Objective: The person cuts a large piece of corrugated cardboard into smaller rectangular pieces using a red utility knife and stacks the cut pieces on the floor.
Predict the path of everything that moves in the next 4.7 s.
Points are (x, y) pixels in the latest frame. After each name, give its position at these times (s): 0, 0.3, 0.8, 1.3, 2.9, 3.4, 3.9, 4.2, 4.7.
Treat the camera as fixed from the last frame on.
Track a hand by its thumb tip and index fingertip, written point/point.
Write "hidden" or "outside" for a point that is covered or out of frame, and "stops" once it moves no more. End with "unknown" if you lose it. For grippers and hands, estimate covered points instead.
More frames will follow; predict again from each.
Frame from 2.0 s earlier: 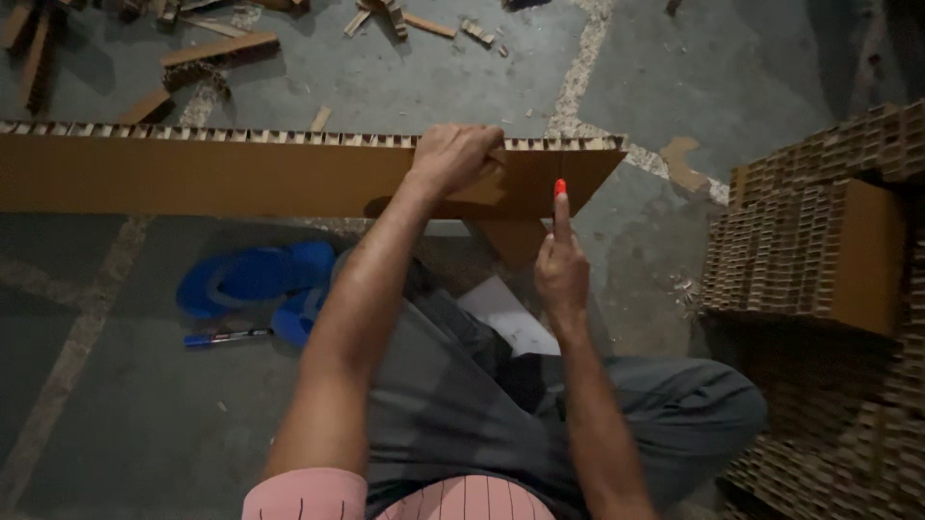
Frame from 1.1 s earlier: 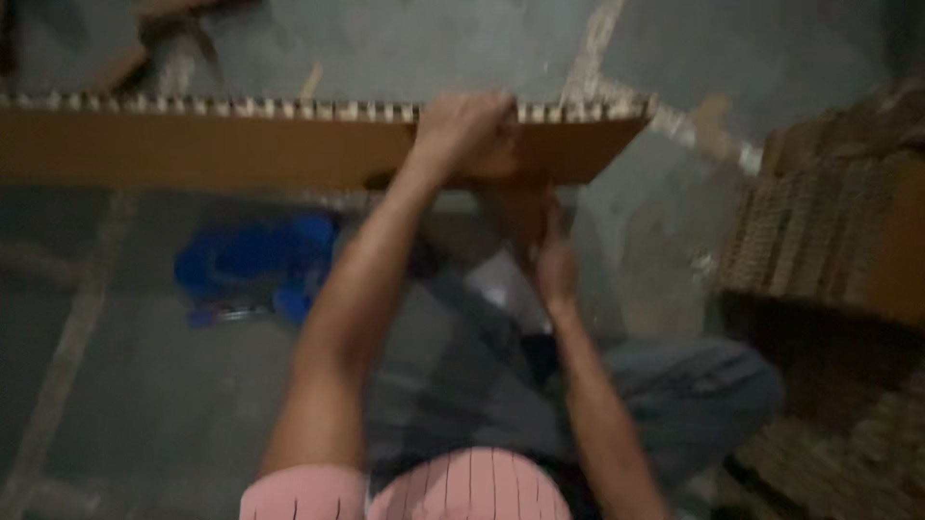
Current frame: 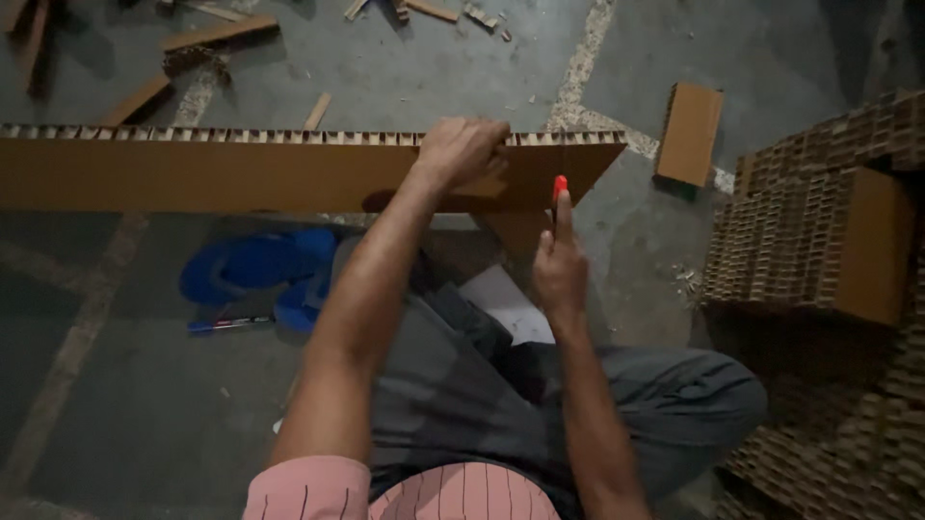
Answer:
red utility knife: (561, 188) (557, 183) (560, 173) (552, 253) hidden (526, 239) (555, 241) (595, 241) (562, 201)
long honeycomb cardboard panel: (311, 173) (305, 174) (317, 165) (253, 194) hidden hidden hidden (289, 182) (309, 186)
small cardboard rectangle: hidden hidden hidden (616, 207) hidden hidden (625, 141) stops
right hand: (547, 232)/(569, 187) (544, 230)/(562, 187) (541, 222)/(562, 178) (547, 271)/(558, 242) (530, 271)/(533, 253) (532, 260)/(526, 230) (542, 270)/(567, 239) (576, 270)/(607, 234) (548, 250)/(575, 209)

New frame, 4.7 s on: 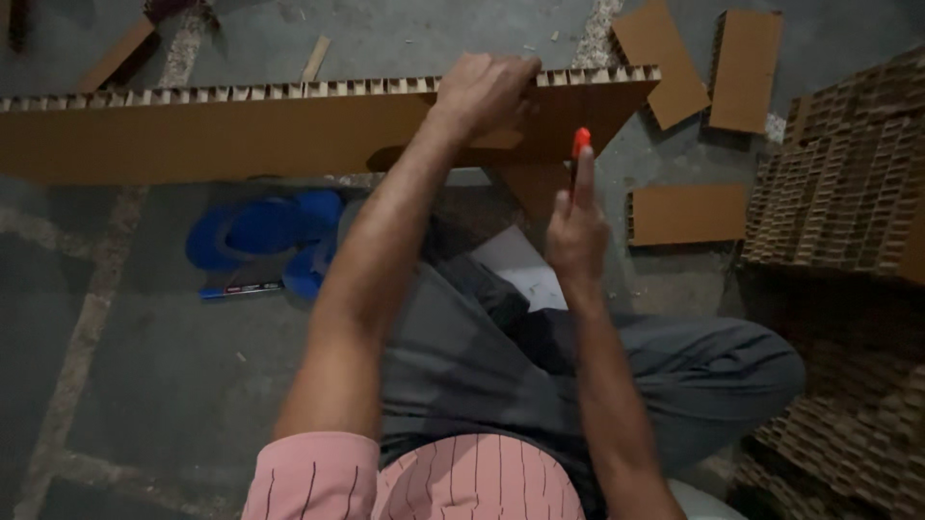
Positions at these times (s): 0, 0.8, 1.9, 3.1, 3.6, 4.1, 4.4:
red utility knife: (582, 143) (562, 158) (565, 142) (552, 197) (591, 162) (564, 128) (558, 144)
long honeycomb cardboard panel: (318, 130) (335, 116) (313, 141) (268, 145) (339, 141) (341, 139) (345, 128)
small cardboard rectangle: hidden hidden hidden (625, 159) (673, 197) stops
left hand: (534, 105)/(525, 76) (523, 98)/(528, 73) (515, 107)/(508, 92) (502, 120)/(504, 97) (502, 108)/(498, 89) (509, 111)/(504, 84) (516, 98)/(511, 79)
right hand: (566, 197)/(596, 151) (540, 206)/(565, 164) (551, 193)/(575, 143) (560, 237)/(576, 193) (577, 201)/(607, 157) (552, 182)/(573, 131) (547, 193)/(559, 144)

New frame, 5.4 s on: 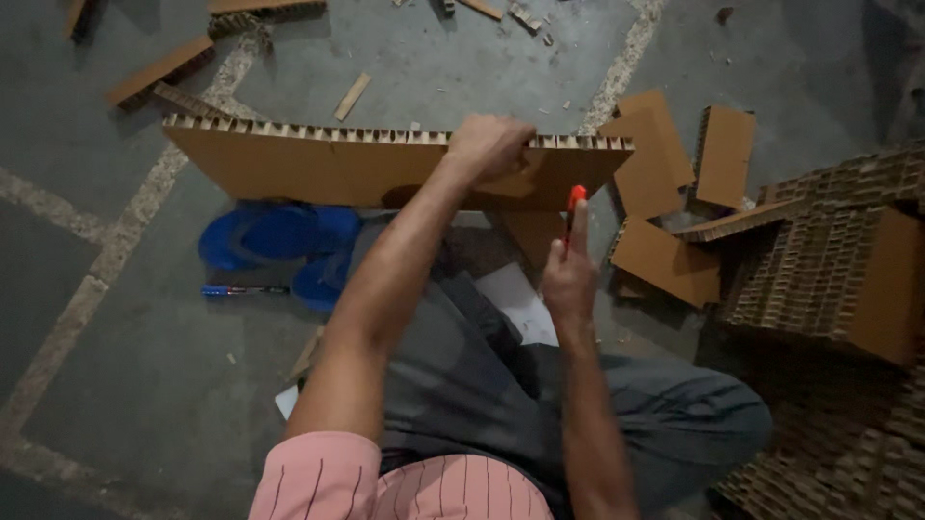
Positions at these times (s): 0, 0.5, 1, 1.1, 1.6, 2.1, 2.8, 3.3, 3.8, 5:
red utility knife: (577, 201) (569, 174) (576, 166) (575, 168) (569, 245) (585, 212) (571, 170) (569, 232) (585, 212) (529, 257)
long honeycomb cardboard panel: (397, 168) (400, 167) (405, 162) (405, 159) (361, 173) (429, 163) (442, 148) (402, 164) (483, 169) (490, 167)
small cardboard rectangle: hidden hidden hidden hidden (623, 174) (721, 155) stops
small cardboard rectangle: hidden hidden hidden hidden hidden hidden hidden (623, 147) (689, 138) (689, 138)
left hand: (519, 158)/(520, 144) (524, 159)/(521, 141) (531, 149)/(532, 128) (532, 141)/(531, 125) (504, 158)/(506, 137) (527, 155)/(524, 140) (537, 137)/(540, 117) (512, 157)/(517, 134) (518, 156)/(519, 144) (519, 148)/(526, 130)
right hand: (560, 241)/(590, 197) (552, 224)/(575, 178) (560, 219)/(584, 167) (558, 223)/(579, 172) (562, 270)/(579, 234) (570, 237)/(603, 198) (547, 214)/(573, 172) (564, 254)/(584, 221) (569, 245)/(604, 204) (517, 269)/(531, 232)

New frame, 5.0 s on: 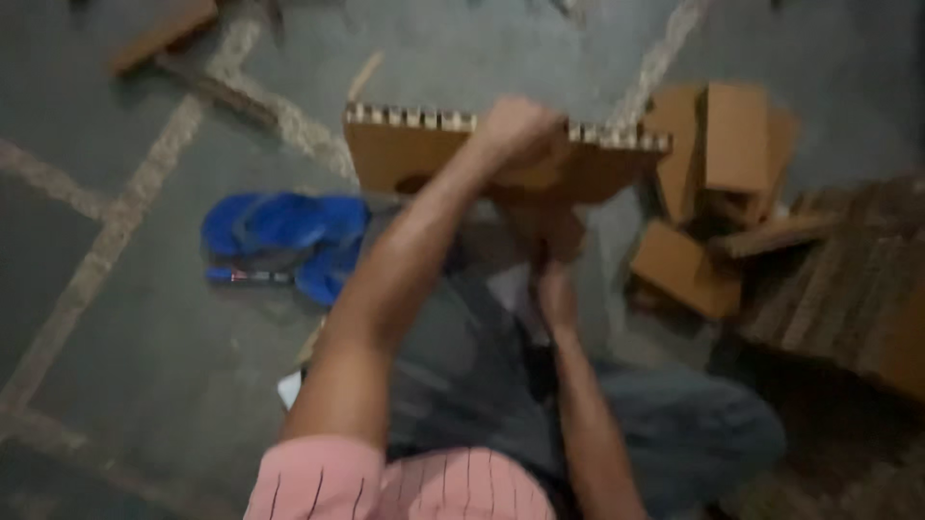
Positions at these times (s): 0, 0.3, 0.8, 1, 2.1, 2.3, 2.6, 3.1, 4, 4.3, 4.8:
red utility knife: (542, 253) (561, 245) (565, 242) (636, 234) (593, 191) (595, 188) (539, 246) (656, 245) (582, 190) (583, 187) (534, 243)
long honeycomb cardboard panel: (506, 159) (458, 179) (422, 145) (463, 158) (542, 166) (541, 172) (534, 173) (515, 177) (557, 168) stops
small cardboard rectangle: hidden (603, 155) (592, 101) stops
small cardboard rectangle: hidden hidden hidden hidden hidden hidden hidden (666, 127) (670, 80) stops
left hand: (537, 139)/(545, 120) (527, 162)/(534, 137) (496, 131)/(503, 109) (539, 148)/(542, 132) (546, 160)/(557, 135) (539, 167)/(555, 146) (547, 144)/(551, 137) (552, 161)/(560, 143) (526, 156)/(533, 137) (528, 157)/(537, 140) (531, 146)/(536, 132)
right hand: (528, 265)/(546, 227) (553, 267)/(562, 227) (572, 253)/(593, 216) (606, 257)/(644, 229) (576, 241)/(603, 196) (574, 240)/(600, 193) (536, 260)/(552, 237) (619, 267)/(660, 240) (564, 235)/(591, 192) (566, 232)/(593, 188) (532, 265)/(542, 239)

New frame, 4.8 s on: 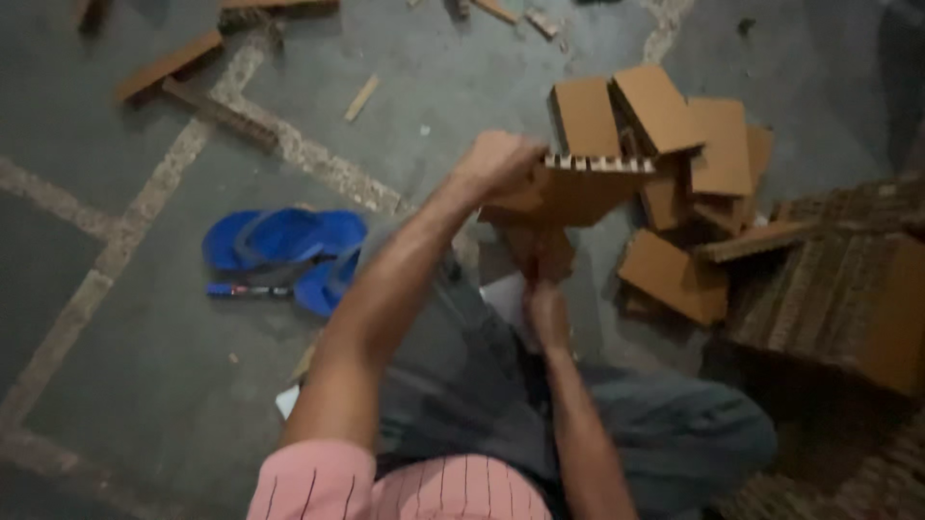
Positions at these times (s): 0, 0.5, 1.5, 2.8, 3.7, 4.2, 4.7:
red utility knife: (533, 264) (629, 261) (644, 281) (570, 256) (578, 203) (569, 207) (583, 195)
long honeycomb cardboard panel: (561, 191) (539, 194) (573, 258) (544, 191) (536, 188) stops
left hand: (531, 171)/(536, 158) (504, 192)/(502, 159) (524, 294)/(526, 284) (545, 181)/(548, 167) (546, 180)/(547, 162) (550, 187)/(556, 164) (554, 189)/(575, 159)
right hand: (532, 286)/(542, 260) (603, 278)/(620, 265) (600, 288)/(600, 275) (552, 270)/(554, 267) (557, 244)/(582, 207) (552, 250)/(575, 213) (560, 239)/(586, 200)

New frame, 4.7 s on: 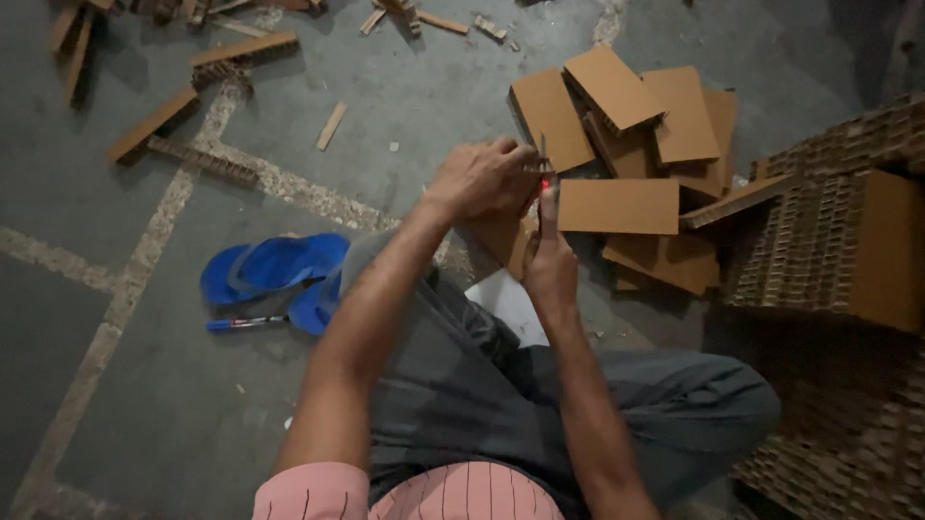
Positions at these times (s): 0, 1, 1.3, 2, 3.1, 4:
red utility knife: (546, 186) (551, 235) (534, 184) (846, 375) (542, 231) (524, 218)
long honeycomb cardboard panel: (499, 191) (441, 170) (444, 162) (477, 154) (426, 172) (460, 192)
scuffed cardboard rectangle: (503, 241) (503, 241) (503, 241) (503, 241) (503, 241) (477, 261)
thin cardboard strip: hidden (528, 166) (522, 153) (899, 327) hidden hidden
left hand: (516, 185)/(531, 153) (395, 176)/(372, 155) (395, 184)/(366, 157) (444, 177)/(433, 170) (388, 199)/(372, 194) (436, 222)/(416, 201)
right hand: (532, 232)/(549, 190) (545, 249)/(557, 238) (533, 207)/(543, 197) (808, 334)/(826, 338) (536, 225)/(527, 223) (509, 238)/(522, 227)

